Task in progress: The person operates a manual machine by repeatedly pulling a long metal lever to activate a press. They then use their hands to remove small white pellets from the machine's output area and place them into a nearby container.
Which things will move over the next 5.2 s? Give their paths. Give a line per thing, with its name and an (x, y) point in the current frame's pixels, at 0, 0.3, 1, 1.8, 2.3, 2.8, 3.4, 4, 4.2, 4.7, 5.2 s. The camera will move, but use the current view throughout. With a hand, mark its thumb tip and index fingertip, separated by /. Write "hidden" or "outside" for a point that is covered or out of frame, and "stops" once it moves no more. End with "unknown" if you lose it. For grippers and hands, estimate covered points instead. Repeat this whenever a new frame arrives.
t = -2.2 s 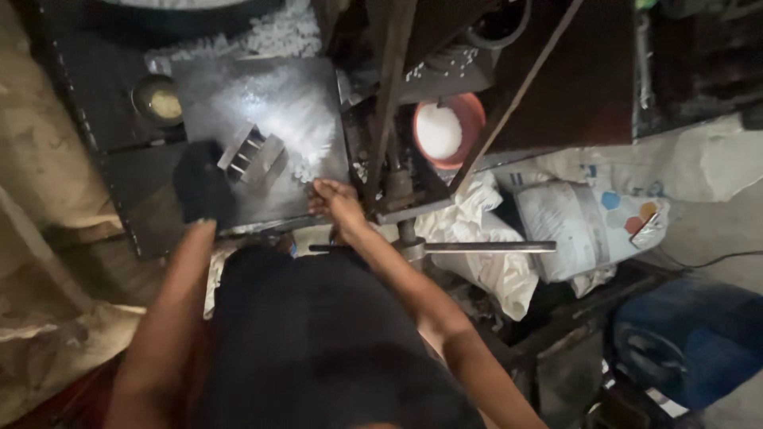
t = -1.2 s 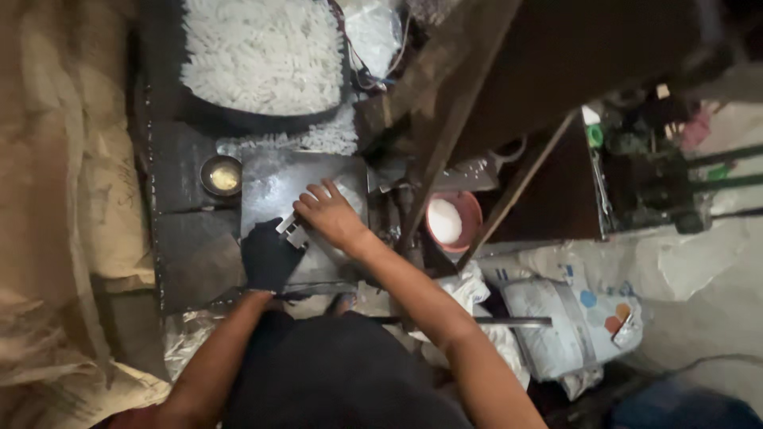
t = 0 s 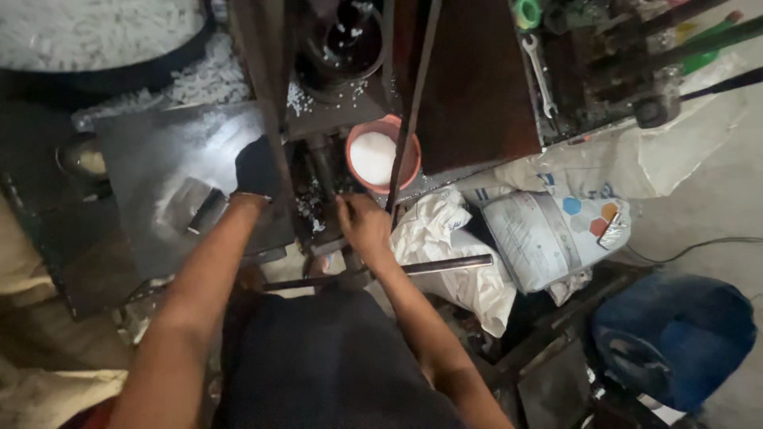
steel mold block with guide pins: (191, 205) (191, 205) (192, 211) (253, 134) (264, 113) (281, 133) hidden hidden hidden hidden (280, 141)
steel crossbar screw handle: (370, 275) (370, 275) (370, 275) (370, 275) (370, 275) (370, 275) (341, 282) (362, 279) (357, 286) (363, 284) (357, 292)
left hand: (275, 151)/(270, 137) (261, 200)/(250, 177) (183, 224)/(175, 204) (264, 160)/(238, 117) (278, 133)/(264, 114) (281, 150)/(284, 141) (247, 253)/(250, 244) (277, 320)/(280, 313) (280, 319)/(281, 311) (313, 219)/(307, 209) (306, 211)/(311, 230)
right hand: (339, 199)/(343, 196) (323, 218)/(323, 214) (223, 216)/(245, 197) (342, 196)/(348, 189) (346, 193)/(348, 196) (354, 205)/(356, 202) (353, 257)/(350, 261) (490, 218)/(469, 224) (484, 213)/(467, 231) (486, 202)/(474, 203) (732, 14)/(726, 26)

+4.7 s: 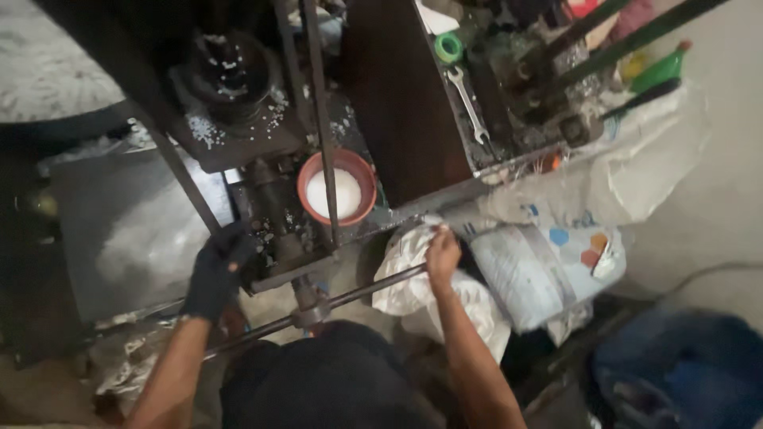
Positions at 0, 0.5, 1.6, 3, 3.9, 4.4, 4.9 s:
black-handled control lever: (650, 94) hidden (641, 84) (658, 150) hidden hidden (642, 75)
left hand: (247, 243)/(246, 234) (239, 234)/(244, 254) (242, 233)/(253, 238) (238, 241)/(239, 232) (227, 342)/(223, 339) (240, 335)/(235, 332) (230, 297)/(243, 291)
right hand: (447, 225)/(439, 228) (634, 14)/(637, 28) (647, 19)/(634, 38) (653, 108)/(644, 137) (457, 245)/(440, 253) (464, 258)/(446, 274) (167, 362)/(171, 357)

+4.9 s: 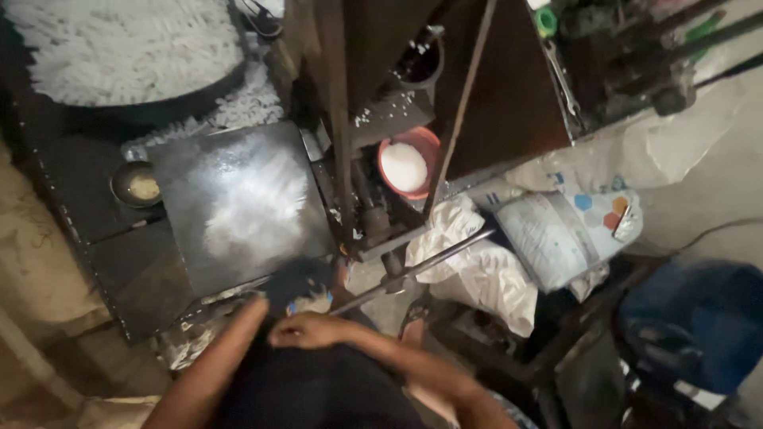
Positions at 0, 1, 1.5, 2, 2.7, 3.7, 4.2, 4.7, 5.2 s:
steel mold block with guide pins: (314, 142) (290, 153) (278, 159) (233, 220) (233, 220) (259, 203) (239, 237) (254, 230) (270, 221)
flat steel mold half: hidden hidden hidden (245, 236) (279, 244) hidden hidden hidden hidden
left hand: (311, 280)/(320, 275) (314, 167)/(304, 152) (281, 180)/(257, 156) (198, 254)/(195, 248) (272, 274)/(259, 243) (281, 171)/(273, 162) (261, 257)/(231, 213) (259, 221)/(262, 195) (287, 231)/(285, 191)
right hand: (279, 342)/(275, 338) (358, 156)/(352, 154) (370, 156)/(368, 149) (252, 263)/(266, 214) (271, 268)/(286, 217) (372, 210)/(376, 206) stops

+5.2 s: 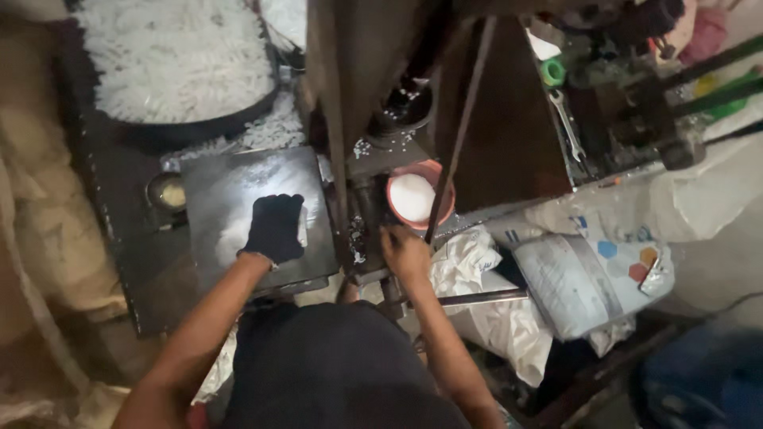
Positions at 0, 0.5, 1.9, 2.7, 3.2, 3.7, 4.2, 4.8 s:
steel mold block with guide pins: (284, 226) (255, 226) (258, 225) (253, 235) (260, 228) (260, 228) (260, 228) (268, 225)
flat steel mold half: hidden hidden hidden hidden hidden hidden (301, 230) (283, 240)
left hand: (299, 237)/(301, 199) (242, 233)/(235, 185) (244, 266)/(215, 230) (256, 250)/(237, 241) (322, 226)/(309, 208) (331, 196)/(323, 187) (246, 256)/(232, 246) (272, 250)/(246, 218)
right hand: (384, 229)/(388, 227) (328, 257)/(327, 252) (224, 134)/(220, 138) (256, 224)/(244, 215) (382, 230)/(384, 231) (387, 233)/(388, 232) (286, 244)/(314, 206) (288, 252)/(295, 231)

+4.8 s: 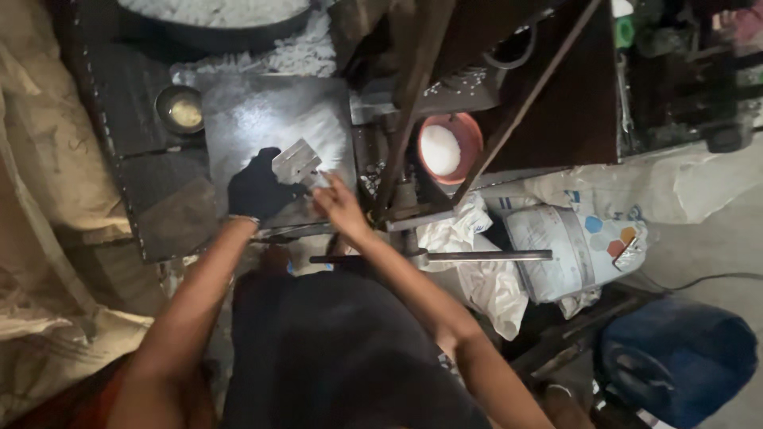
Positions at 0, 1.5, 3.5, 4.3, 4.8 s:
steel mold block with guide pins: (296, 161) (363, 100) (369, 106) stops
left hand: (303, 187)/(277, 149) (365, 121)/(366, 104) (389, 173)/(390, 175) (386, 167)/(392, 172) (390, 168)/(395, 179)
right hand: (317, 192)/(324, 171) (428, 180)/(429, 176) (617, 185)/(619, 182) outside outside

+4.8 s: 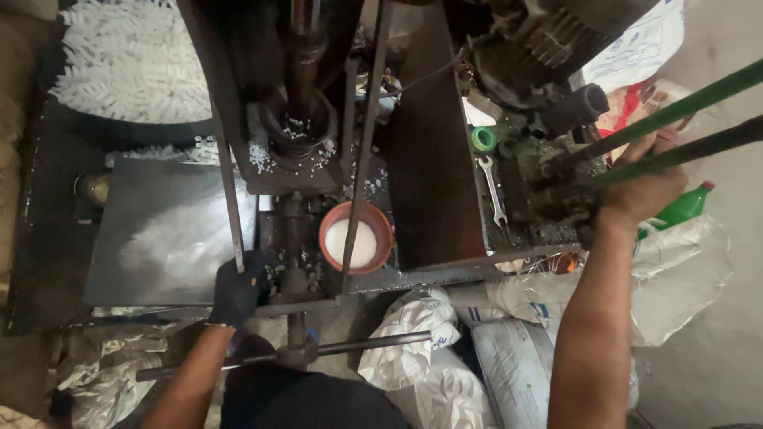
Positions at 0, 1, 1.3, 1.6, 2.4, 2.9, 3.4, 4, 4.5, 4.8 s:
steel crossbar screw handle: (297, 354) (297, 354) (297, 354) (297, 354) (314, 363) (309, 353) stops
black-handled control lever: (644, 191) (654, 181) (655, 202) (657, 247) hidden hidden hidden hidden hidden (686, 202)
left hand: (260, 256)/(268, 267) (259, 254)/(267, 265) (258, 255)/(264, 265) (258, 263)/(262, 265) (212, 374)/(210, 372) (225, 355)/(219, 355) (205, 309)/(215, 304) (158, 284)/(134, 270) (263, 213)/(256, 193) (282, 201)/(277, 178)
right hand: (651, 134)/(648, 135) (647, 133)/(637, 146) (615, 170)/(637, 183) (655, 224)/(648, 246) (465, 316)/(455, 317) (459, 323)/(439, 336) (149, 377)/(150, 368) (200, 328)/(202, 322) (327, 204)/(328, 203) (325, 203)/(319, 206)

